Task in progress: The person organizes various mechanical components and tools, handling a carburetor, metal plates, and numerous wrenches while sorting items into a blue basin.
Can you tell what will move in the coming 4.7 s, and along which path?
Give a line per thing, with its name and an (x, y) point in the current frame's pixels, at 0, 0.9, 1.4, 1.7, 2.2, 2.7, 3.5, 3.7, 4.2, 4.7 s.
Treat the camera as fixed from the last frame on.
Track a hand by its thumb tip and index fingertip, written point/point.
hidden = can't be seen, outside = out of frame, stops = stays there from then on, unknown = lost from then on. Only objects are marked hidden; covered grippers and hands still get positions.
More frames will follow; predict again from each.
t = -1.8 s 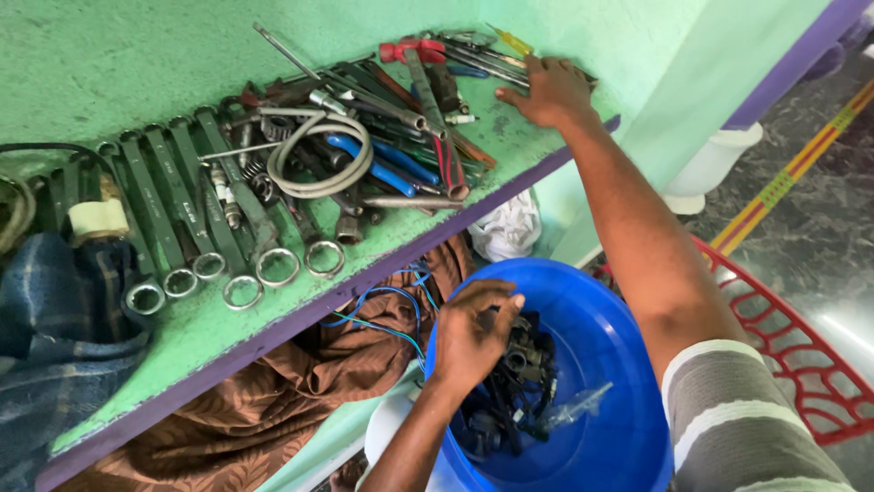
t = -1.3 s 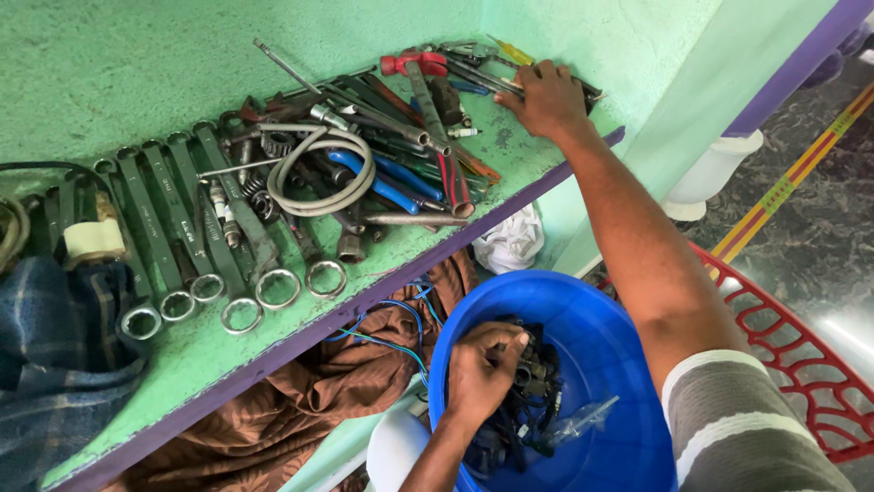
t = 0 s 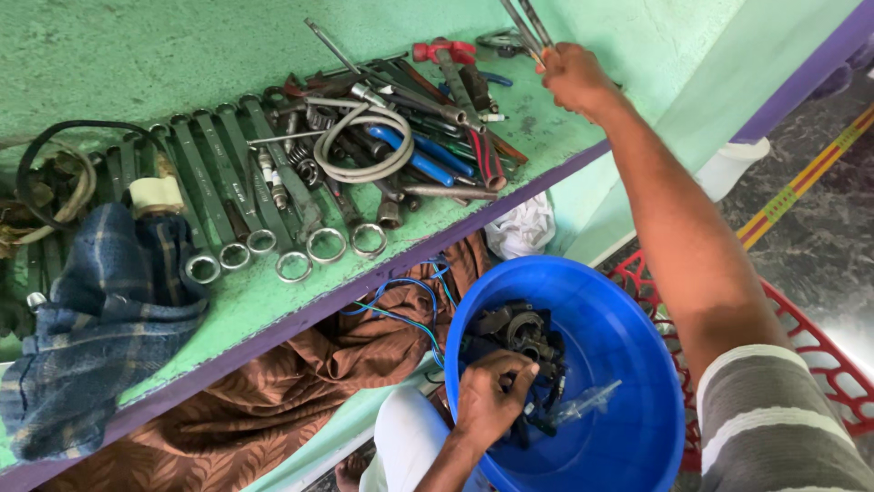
bunch of long steel socket wrenches: (535, 37) (605, 329) (596, 403) (595, 400) (581, 404) (569, 402) (567, 409) stops
thin metal drill bit: hidden hidden hidden hidden hidden hidden hidden hidden (561, 73) (538, 78)
dark flat metal plate: hidden hidden hidden hidden hidden hidden hidden hidden (587, 77) (567, 86)
left hand: (533, 367)/(530, 368) (587, 410)/(585, 396) (606, 457)/(599, 452) (617, 459)/(586, 426) (588, 418)/(595, 433) (584, 420)/(587, 426) (580, 342)/(575, 329) (563, 298)/(559, 287) (544, 293)/(544, 289) (561, 331)/(562, 327)
right hand: (543, 55)/(541, 75) (589, 359)/(582, 337) (590, 423)/(579, 412) (588, 416)/(578, 406) (583, 423)/(572, 411) (579, 428)/(576, 418) (589, 334)/(580, 323) (601, 200)/(605, 174) (578, 92)/(602, 83) (555, 92)/(581, 88)

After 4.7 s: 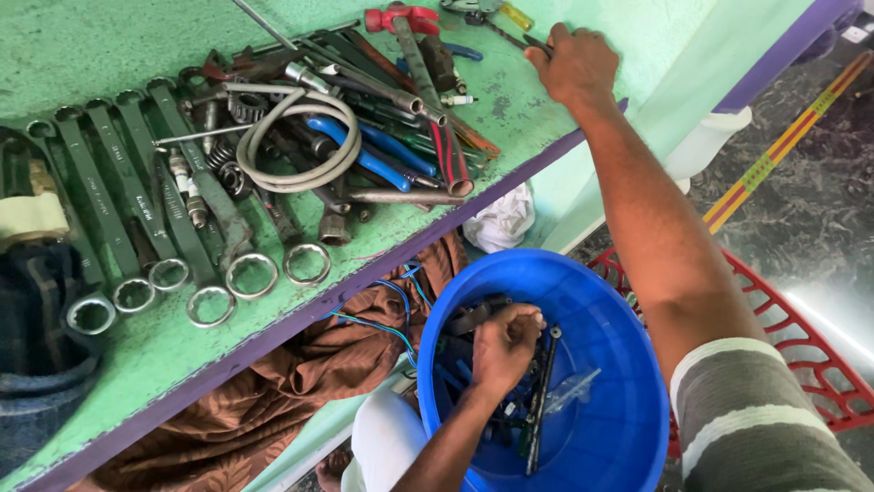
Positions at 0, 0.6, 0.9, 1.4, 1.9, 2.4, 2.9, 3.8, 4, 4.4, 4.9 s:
thin metal drill bit: (508, 37) (543, 76) (533, 187) (500, 327) (540, 341) hidden hidden hidden hidden hidden hidden
dark flat metal plate: (539, 46) (569, 95) (571, 215) (567, 323) (563, 333) (546, 337) hidden hidden hidden hidden hidden
handful of small parts with discs and white spool: (472, 10) (472, 10) (472, 10) (472, 10) (472, 10) (472, 10) (472, 10) (472, 10) (472, 10) (453, 2) (470, 10)
left hand: (538, 318)/(539, 313) (515, 323)/(518, 318) (507, 303)/(514, 291) (500, 319)/(512, 322) (545, 334)/(547, 338) (523, 329)/(525, 327) (518, 329)/(526, 331) (534, 268)/(530, 267) (525, 276)/(522, 281) (518, 319)/(515, 320) (530, 328)/(526, 331)
right hand: (527, 53)/(555, 47) (567, 111)/(582, 105) (566, 233)/(573, 231) (570, 299)/(554, 309) (545, 344)/(548, 328) (552, 348)/(555, 329) (555, 338)/(560, 321) (522, 116)/(528, 92) (470, 46)/outside (448, 23)/outside (475, 26)/outside

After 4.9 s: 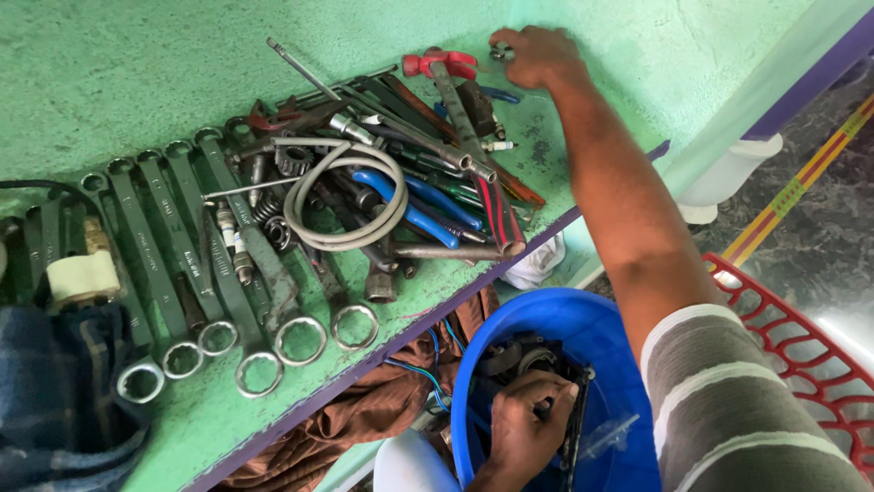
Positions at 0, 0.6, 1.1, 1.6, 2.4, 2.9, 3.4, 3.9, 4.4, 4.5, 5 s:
small yellow screwdriver: hidden hidden hidden hidden hidden hidden (532, 336) (544, 346) (549, 349) (552, 351) (562, 380)
handful of small parts with discs and white spool: (505, 53) (563, 109) (597, 218) (588, 344) (558, 394) (570, 394) (565, 388) (599, 366) (586, 373) stops
left hand: (572, 388)/(566, 390) (537, 298)/(546, 288) (551, 226)/(582, 208) (560, 303)/(572, 282) (555, 358)/(552, 348) (564, 360)/(563, 359) (542, 351)/(541, 342) (561, 360)/(545, 348) (568, 361)/(544, 348) (573, 361)/(552, 349) (547, 353)/(542, 344)
right hand: (509, 68)/(495, 40) (572, 125)/(542, 102) (591, 234)/(576, 190) (562, 388)/(587, 294) (564, 369)/(572, 339) (592, 358)/(585, 347) (571, 362)/(578, 343) (605, 353)/(615, 341) (602, 348)/(596, 343) (597, 351)/(590, 345) (565, 365)/(567, 347)

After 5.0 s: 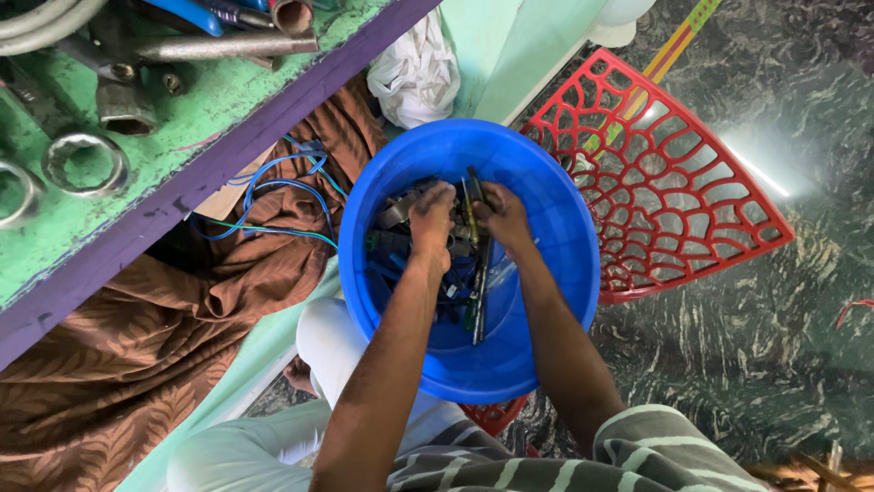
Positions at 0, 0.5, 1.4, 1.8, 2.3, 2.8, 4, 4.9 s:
red-headed claw hammer: (288, 12) (288, 12) (288, 12) (288, 12) outside outside (542, 216) (459, 169)
handful of small parts with discs and white spool: (489, 202) (487, 209) (482, 214) stops
left hand: (452, 191)/(450, 185) (453, 193)/(452, 187) (430, 173)/(431, 193) (364, 170)/(379, 200) (388, 189)/(400, 219) (410, 194)/(414, 210) (500, 204)/(478, 202) (444, 200)/(440, 192)
right hand: (475, 203)/(478, 186) (501, 195)/(493, 184) (457, 174)/(450, 163) outside outside outside (680, 202)/(618, 199) (491, 148)/(488, 158)

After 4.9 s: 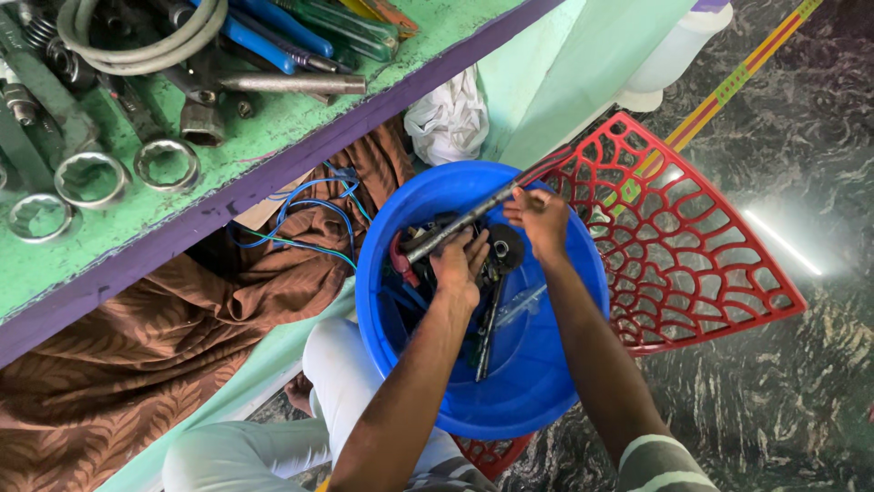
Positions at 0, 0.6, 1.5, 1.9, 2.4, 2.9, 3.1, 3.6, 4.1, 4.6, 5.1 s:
red-headed claw hammer: (485, 206) (488, 214) (473, 185) (482, 197) (492, 207) (519, 148) (523, 170) (522, 182) (515, 180) (480, 175) (480, 175)
left hand: (468, 233)/(464, 226) (467, 233)/(470, 228) (473, 241)/(471, 235) (472, 239)/(472, 235) (470, 241)/(470, 237) (432, 242)/(424, 235) (442, 243)/(435, 235) (450, 244)/(446, 233) (450, 233)/(454, 228) (429, 157)/(451, 153) (422, 175)/(440, 177)
right hand: (516, 190)/(513, 199) (508, 201)/(502, 214) (473, 176)/(479, 187) (483, 199)/(481, 208) (474, 218)/(481, 218) (502, 165)/(503, 161) (510, 172)/(511, 175) (506, 193)/(501, 213) (487, 198)/(482, 214) (450, 33)/(452, 29) outside

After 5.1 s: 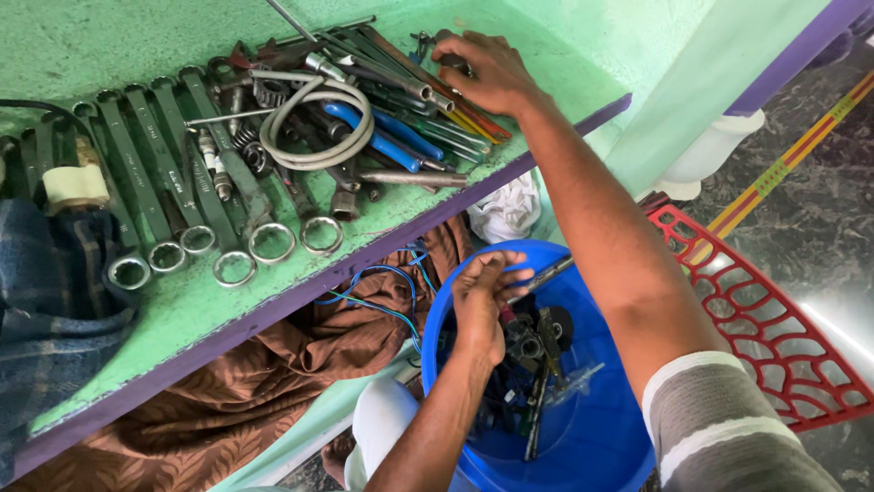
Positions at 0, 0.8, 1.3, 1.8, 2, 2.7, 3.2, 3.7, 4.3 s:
small blue-handled pliers: (423, 46) (407, 38) (457, 46) (472, 51) (466, 52) (536, 57) (590, 189) (492, 273) (469, 300)
dark metal socket piece and spark plug: (452, 57) (473, 60) (507, 54) (518, 49) (513, 48) (596, 48) (639, 173) (542, 275) (494, 309)
rusty orange hacksaw blade: (444, 87) (443, 65) (483, 72) (489, 87) stops
left hand: (497, 255)/(512, 257) (505, 274)/(518, 278) (506, 278)/(521, 283) (517, 283)/(532, 287) (519, 283)/(534, 288) (515, 284)/(530, 289) (533, 253)/(535, 237) (479, 265)/(486, 246) (462, 304)/(459, 277)
right hand: (445, 77)/(439, 54) (461, 67)/(460, 58) (501, 65)/(500, 33) (503, 70)/(527, 41) (500, 65)/(519, 32) (589, 30)/(608, 18) (638, 157)/(634, 143) (536, 263)/(524, 246) (495, 289)/(492, 280)

